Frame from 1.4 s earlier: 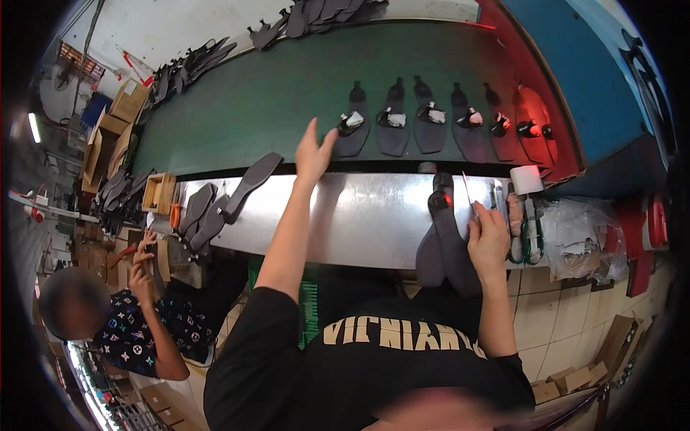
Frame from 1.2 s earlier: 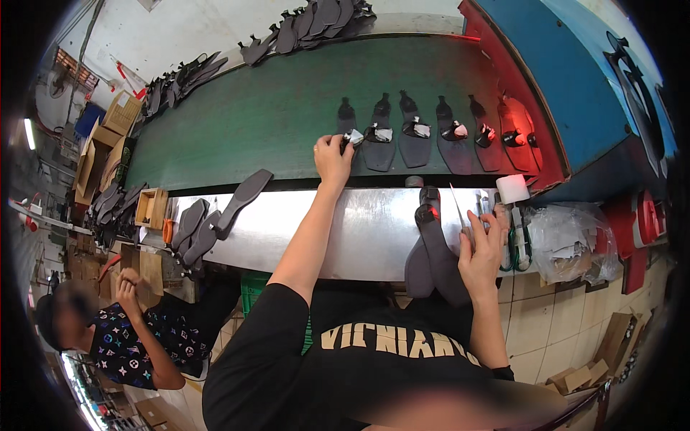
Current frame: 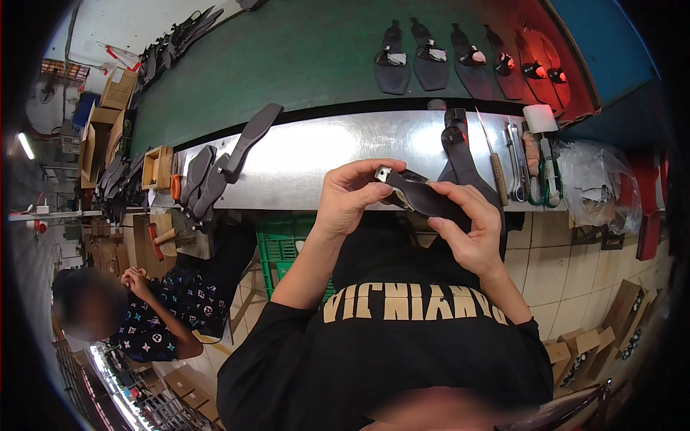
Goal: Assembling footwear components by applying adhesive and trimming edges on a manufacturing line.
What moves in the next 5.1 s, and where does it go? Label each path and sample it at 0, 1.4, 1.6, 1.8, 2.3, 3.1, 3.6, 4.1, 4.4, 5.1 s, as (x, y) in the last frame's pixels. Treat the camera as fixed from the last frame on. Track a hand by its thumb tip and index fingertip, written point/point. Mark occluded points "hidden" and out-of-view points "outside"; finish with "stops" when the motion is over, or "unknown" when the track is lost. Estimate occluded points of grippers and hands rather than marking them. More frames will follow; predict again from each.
black shoe sole: (433, 203) (432, 208) (432, 210) (435, 212) (428, 217) (426, 216) (423, 223) (418, 234) (425, 250) (397, 158)
glossy black shoe heel: (392, 178) (406, 199) (408, 198) (411, 193) (410, 193) (400, 205) (400, 222) (392, 225) (386, 238) (350, 192)
wooden-handled knife: (494, 159) (494, 159) (494, 159) (494, 159) (494, 159) (494, 159) (494, 159) (494, 159) (494, 159) (418, 199)
left hand: (389, 189)/(394, 163) (389, 204)/(406, 183) (392, 205)/(410, 184) (396, 205)/(411, 177) (397, 203)/(410, 178) (395, 184)/(409, 184) (404, 201)/(411, 204) (399, 207)/(405, 208) (401, 218)/(406, 218) (346, 173)/(353, 167)
right hand: (437, 220)/(437, 187) (435, 219)/(431, 190) (434, 219)/(431, 191) (434, 216)/(432, 196) (423, 228)/(424, 212) (423, 218)/(429, 199) (420, 219)/(431, 216) (410, 223)/(417, 217) (415, 230)/(414, 228) (475, 179)/(467, 159)

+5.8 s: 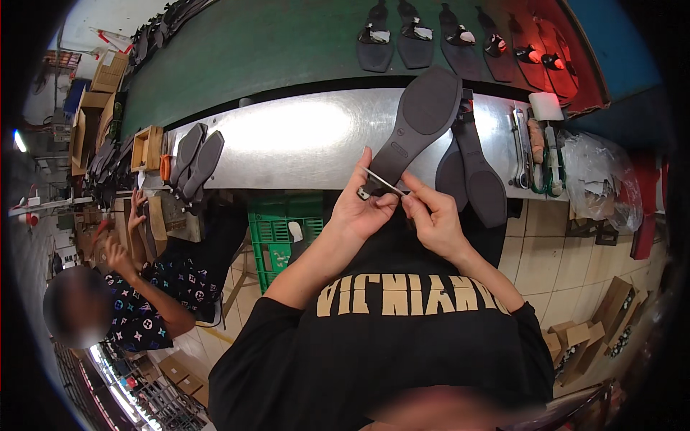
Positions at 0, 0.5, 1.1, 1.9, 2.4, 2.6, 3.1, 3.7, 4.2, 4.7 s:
black shoe sole: (418, 124) (432, 139) (434, 137) (306, 100) (243, 126) stops
black shoe sole: (375, 44) (375, 44) (375, 44) (375, 44) (375, 44) (375, 44) (371, 35) (446, 166) (440, 188) (437, 190)
glossy black shoe heel: (370, 191) (364, 188) (353, 192) (328, 166) (253, 166) (227, 167) stops
glossy black shoe heel: (374, 36) (374, 36) (374, 36) (374, 36) (374, 36) (374, 36) (361, 28) (403, 161) (400, 163) (399, 166)
wooden-handled knife: (397, 191) (389, 199) (381, 200) (379, 185) (508, 142) (497, 132) (499, 145) stops
left hand: (362, 152)/(378, 162) (322, 150)/(374, 169) (299, 153)/(363, 173) (280, 136)/(317, 138) (258, 97)/(247, 90) (346, 38)/(331, 25) (370, 41)/(361, 32) (398, 167)/(406, 144) (395, 173)/(399, 148) (396, 180)/(399, 153)
right hand: (408, 199)/(401, 171) (397, 207)/(390, 180) (396, 209)/(394, 204) (401, 199)/(403, 200) (507, 147)/(508, 132) (495, 142)/(501, 117) (501, 151)/(506, 129) (446, 192)/(469, 173) (435, 203)/(444, 168) (434, 204)/(439, 170)

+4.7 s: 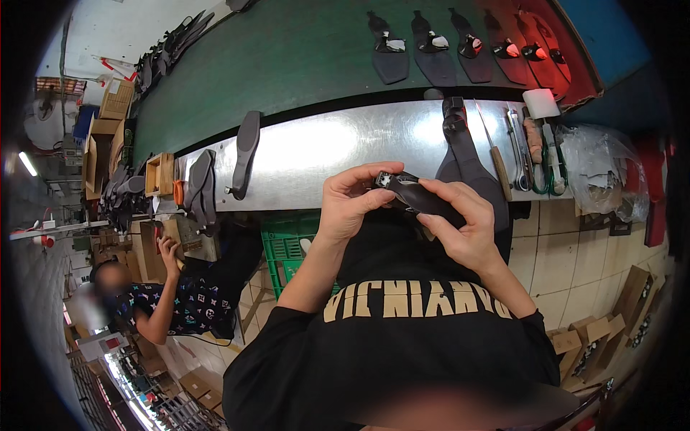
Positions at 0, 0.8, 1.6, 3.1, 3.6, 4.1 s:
black shoe sole: (429, 203) (435, 203) (428, 213) (423, 215) (389, 125) (434, 132)
glossy black shoe heel: (389, 183) (407, 191) (406, 186) (377, 211) (345, 187) (376, 200)
wooden-handled knife: (494, 150) (494, 150) (494, 150) (494, 150) (501, 122) (413, 184)
left hand: (388, 196)/(389, 170) (394, 200)/(407, 178) (394, 198)/(405, 173) (379, 197)/(386, 191) (343, 166)/(354, 164) (374, 165)/(384, 172)
right hand: (426, 217)/(428, 184) (425, 216)/(423, 192) (415, 222)/(420, 207) (450, 185)/(452, 181) (500, 155)/(495, 137) (418, 199)/(412, 173)

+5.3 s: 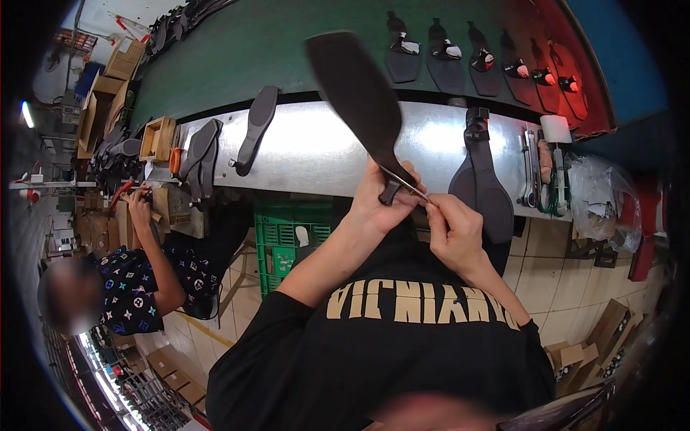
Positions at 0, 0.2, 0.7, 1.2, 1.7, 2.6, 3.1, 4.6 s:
black shoe sole: (361, 102) (384, 89) (246, 86) (230, 120) stops
black shoe sole: (402, 54) (402, 54) (402, 54) (402, 54) (408, 43) (471, 195) (466, 197) (460, 207)
glossy black shoe heel: (389, 192) (394, 190) (236, 148) (222, 159) stops
glossy black shoe heel: (404, 45) (404, 45) (404, 45) (404, 45) (399, 40) (432, 166) (431, 172) (442, 183)
wooden-handled knife: (418, 193) (411, 198) (509, 151) (508, 147) (514, 161) stops
left hand: (374, 140)/(391, 169) (384, 144)/(389, 168) (226, 119)/(233, 120) (378, 47)/(364, 32) (406, 51)/(400, 41) (427, 177)/(435, 151) (429, 185)/(437, 158) (424, 192)/(444, 167)
right hand: (431, 206)/(431, 201) (424, 210)/(426, 207) (509, 171)/(509, 157) (507, 166)/(514, 143) (514, 171)/(522, 149) (467, 216)/(484, 182) (465, 218)/(476, 182) (453, 214)/(456, 202)

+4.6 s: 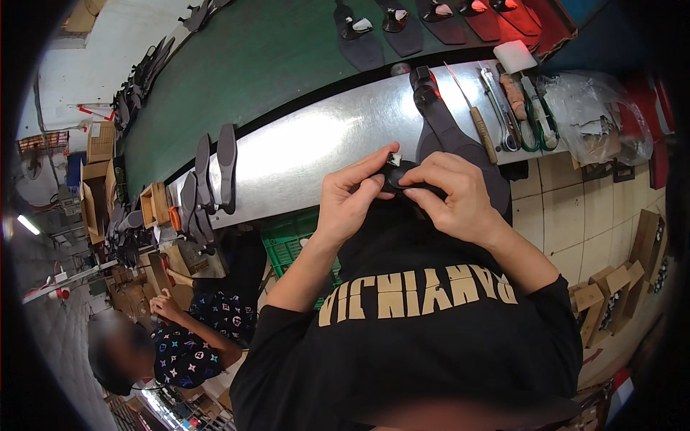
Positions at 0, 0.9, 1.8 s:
black shoe sole: (423, 183) (414, 187) (412, 196)
glossy black shoe heel: (394, 166) (383, 175) (385, 207)
left hand: (380, 180)/(391, 149) (373, 164)/(387, 144) (388, 186)/(395, 185)

